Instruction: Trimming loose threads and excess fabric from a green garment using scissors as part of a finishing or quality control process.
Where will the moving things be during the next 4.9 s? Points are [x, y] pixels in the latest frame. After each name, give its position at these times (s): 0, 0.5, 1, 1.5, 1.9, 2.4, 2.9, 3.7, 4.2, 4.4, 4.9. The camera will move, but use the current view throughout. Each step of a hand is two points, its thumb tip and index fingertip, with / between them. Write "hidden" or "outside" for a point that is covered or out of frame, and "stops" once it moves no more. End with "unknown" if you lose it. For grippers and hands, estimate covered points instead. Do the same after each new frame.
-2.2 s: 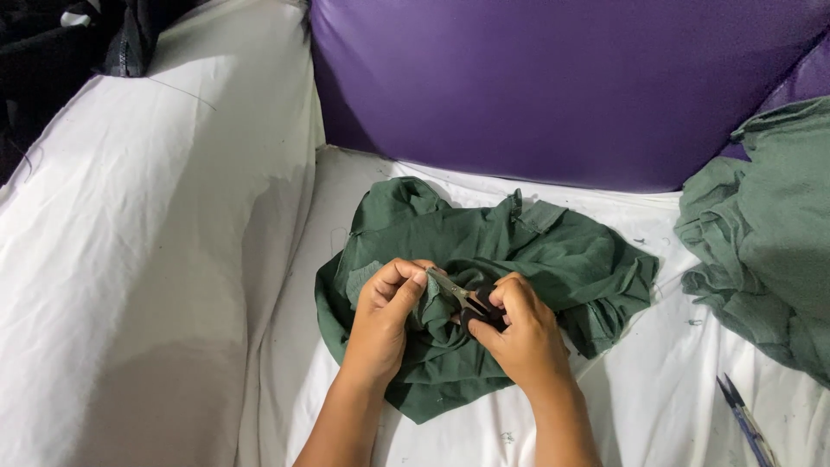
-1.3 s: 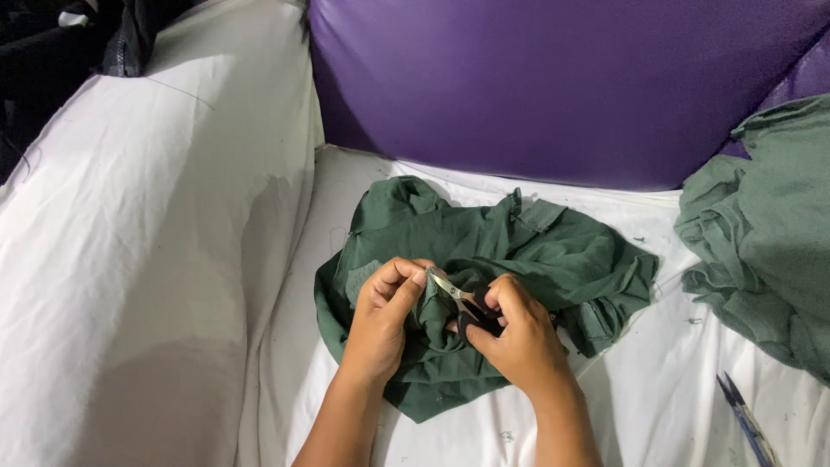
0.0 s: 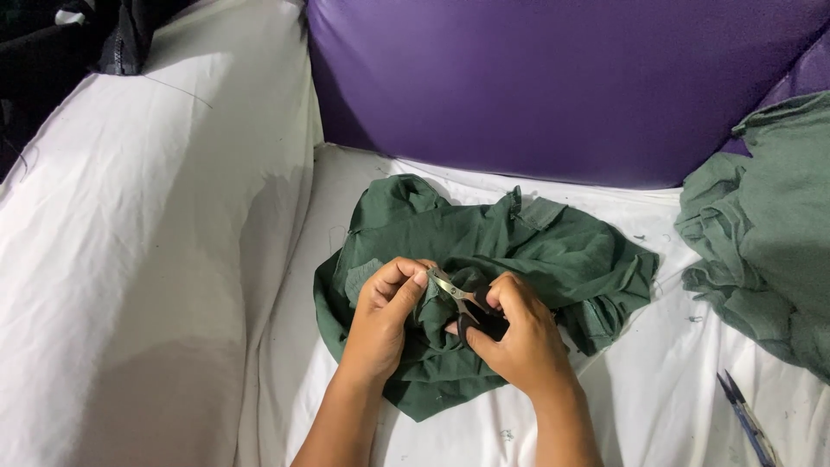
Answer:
black-handled scissors: [467, 301] [495, 284] [516, 280] [468, 309] [550, 288] [517, 288] [568, 276] [495, 302] [574, 267] [550, 281] [557, 287]
left hand: [424, 273]/[429, 287] [428, 275]/[431, 292] [468, 301]/[470, 288] [456, 289]/[461, 280] [447, 286]/[446, 280] [465, 299]/[463, 284] [480, 271]/[474, 264] [476, 277]/[495, 282] [465, 278]/[487, 273] [477, 299]/[482, 279] [471, 302]/[484, 298]
right hand: [456, 329]/[497, 310] [474, 308]/[508, 305] [470, 292]/[503, 299] [466, 299]/[488, 321] [505, 287]/[532, 296] [482, 297]/[511, 298] [523, 281]/[550, 282] [477, 286]/[505, 304] [534, 265]/[549, 270] [504, 287]/[534, 287] [506, 293]/[538, 294]

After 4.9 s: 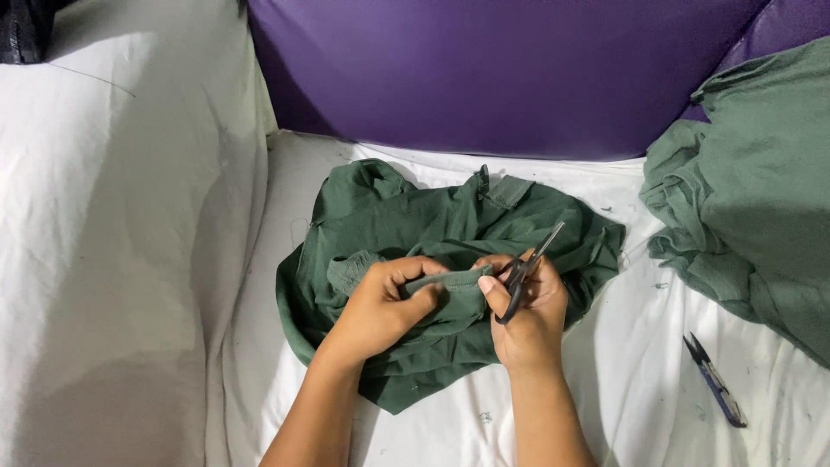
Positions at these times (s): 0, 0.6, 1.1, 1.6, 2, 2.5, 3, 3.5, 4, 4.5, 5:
black-handled scissors: [527, 270] [512, 287] [595, 272] [554, 261] [594, 263] [528, 283] [521, 265] [464, 322] [451, 283] [452, 280] [445, 288]
left hand: [441, 292]/[454, 287] [439, 265]/[453, 267] [429, 260]/[446, 273] [432, 306]/[434, 297] [372, 271]/[369, 284] [459, 305]/[456, 287] [412, 258]/[413, 277] [384, 248]/[376, 199] [402, 253]/[401, 230] [394, 254]/[398, 236] [398, 264]/[386, 208]
right hand: [476, 279]/[508, 279] [470, 275]/[496, 279] [554, 287]/[562, 300] [500, 269]/[534, 258] [543, 260]/[566, 255] [482, 304]/[506, 298] [482, 268]/[496, 265] [427, 340]/[445, 325] [423, 303]/[426, 275] [424, 300]/[425, 282] [425, 311]/[440, 299]

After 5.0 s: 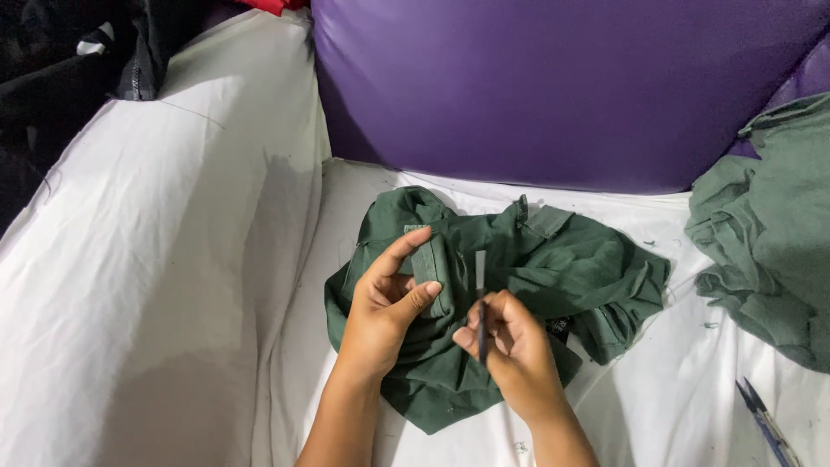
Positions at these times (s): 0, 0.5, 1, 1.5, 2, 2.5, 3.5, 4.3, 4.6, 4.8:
black-handled scissors: [481, 311] [460, 326] [465, 322] [466, 325] [465, 325] [467, 321] [468, 320] [469, 316] [470, 316] [466, 325]
left hand: [438, 285]/[429, 232] [439, 289]/[422, 227] [434, 287]/[419, 231] [438, 293]/[428, 232] [440, 297]/[430, 236] [440, 297]/[429, 236] [453, 304]/[443, 239] [457, 308]/[449, 243] [450, 301]/[431, 230] [413, 266]/[424, 236]
right hand: [461, 333]/[476, 322] [441, 343]/[491, 342] [446, 339]/[497, 337] [446, 341]/[496, 336] [448, 340]/[499, 338] [450, 337]/[502, 339] [451, 333]/[500, 336] [453, 332]/[502, 337] [454, 333]/[503, 339] [450, 342]/[499, 340]

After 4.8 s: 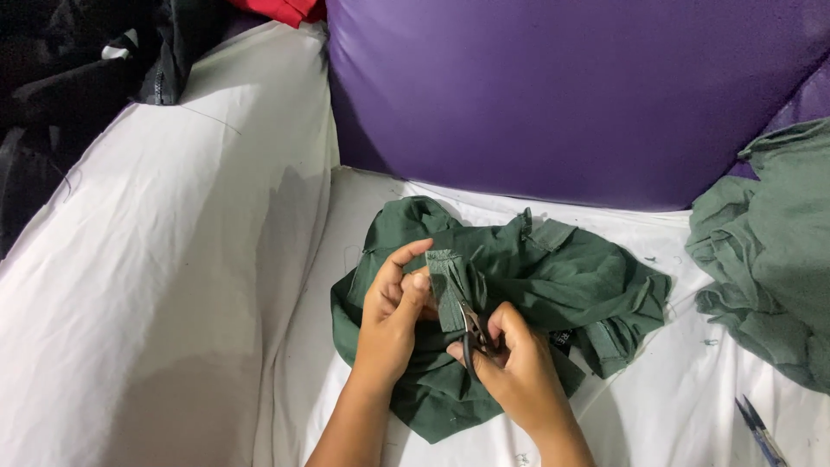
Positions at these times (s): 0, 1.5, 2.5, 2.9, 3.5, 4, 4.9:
black-handled scissors: [471, 333] [470, 331] [511, 306] [508, 315] [506, 317] [506, 317] [529, 315]
left hand: [422, 273]/[432, 245] [431, 274]/[436, 275] [429, 276]/[436, 289] [430, 285]/[438, 294] [432, 291]/[438, 303] [433, 291]/[435, 306] [440, 292]/[433, 306]
right hand: [454, 350]/[503, 350] [453, 346]/[501, 350] [514, 320]/[547, 310] [522, 321]/[544, 316] [522, 318]/[539, 322] [522, 313]/[540, 326] [509, 331]/[546, 321]

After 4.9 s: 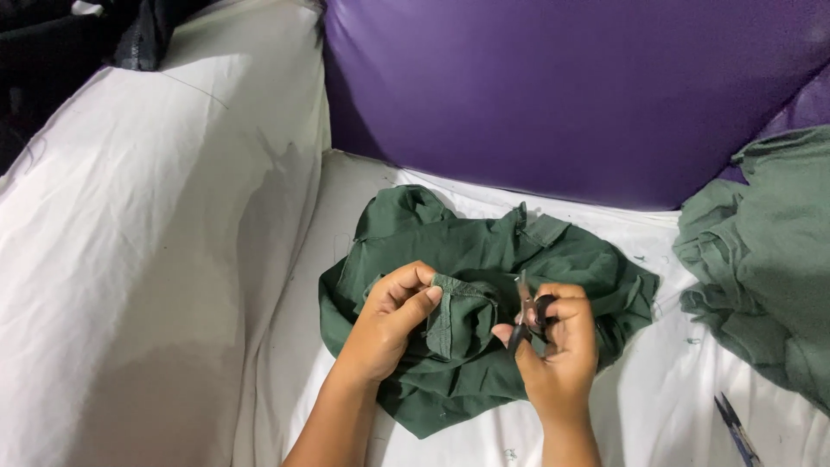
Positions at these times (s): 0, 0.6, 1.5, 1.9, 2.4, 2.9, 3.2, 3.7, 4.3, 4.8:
black-handled scissors: [527, 314] [510, 322] [505, 354] [506, 355] [504, 354] [506, 353] [506, 352] [563, 317] [560, 309] [609, 307]
left hand: [438, 288]/[430, 303] [471, 308]/[471, 317] [450, 290]/[456, 300] [454, 296]/[449, 315] [455, 297]/[446, 321] [454, 300]/[452, 317] [454, 300]/[452, 317] [452, 294]/[448, 315] [483, 344]/[501, 319] [433, 323]/[466, 301]
right hand: [505, 330]/[543, 321] [489, 330]/[524, 333] [505, 381]/[494, 362] [512, 376]/[504, 372] [508, 380]/[511, 376] [509, 379]/[514, 374] [511, 381]/[515, 377] [531, 333]/[551, 319] [521, 317]/[553, 317] [564, 304]/[585, 307]

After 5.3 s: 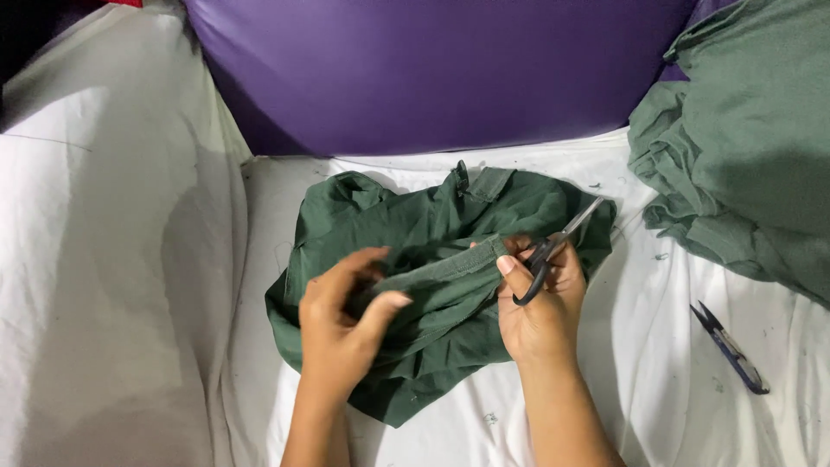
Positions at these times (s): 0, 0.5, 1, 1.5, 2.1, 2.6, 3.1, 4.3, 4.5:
black-handled scissors: [550, 252] [551, 246] [549, 244] [536, 256] [535, 253] [513, 269] [502, 272] [548, 253] [546, 252]
left hand: [406, 291]/[387, 257] [389, 284]/[394, 271] [369, 284]/[365, 298] [444, 313]/[429, 277] [420, 311]/[410, 318] [431, 295]/[429, 275] [432, 298]/[428, 299] [378, 283]/[378, 307] [400, 299]/[376, 309]
right hand: [503, 261]/[529, 260] [508, 256]/[530, 252] [506, 257]/[528, 255] [491, 269]/[520, 268] [492, 267]/[516, 264] [473, 282]/[497, 276] [465, 286]/[490, 279] [502, 263]/[525, 266] [502, 263]/[524, 265]

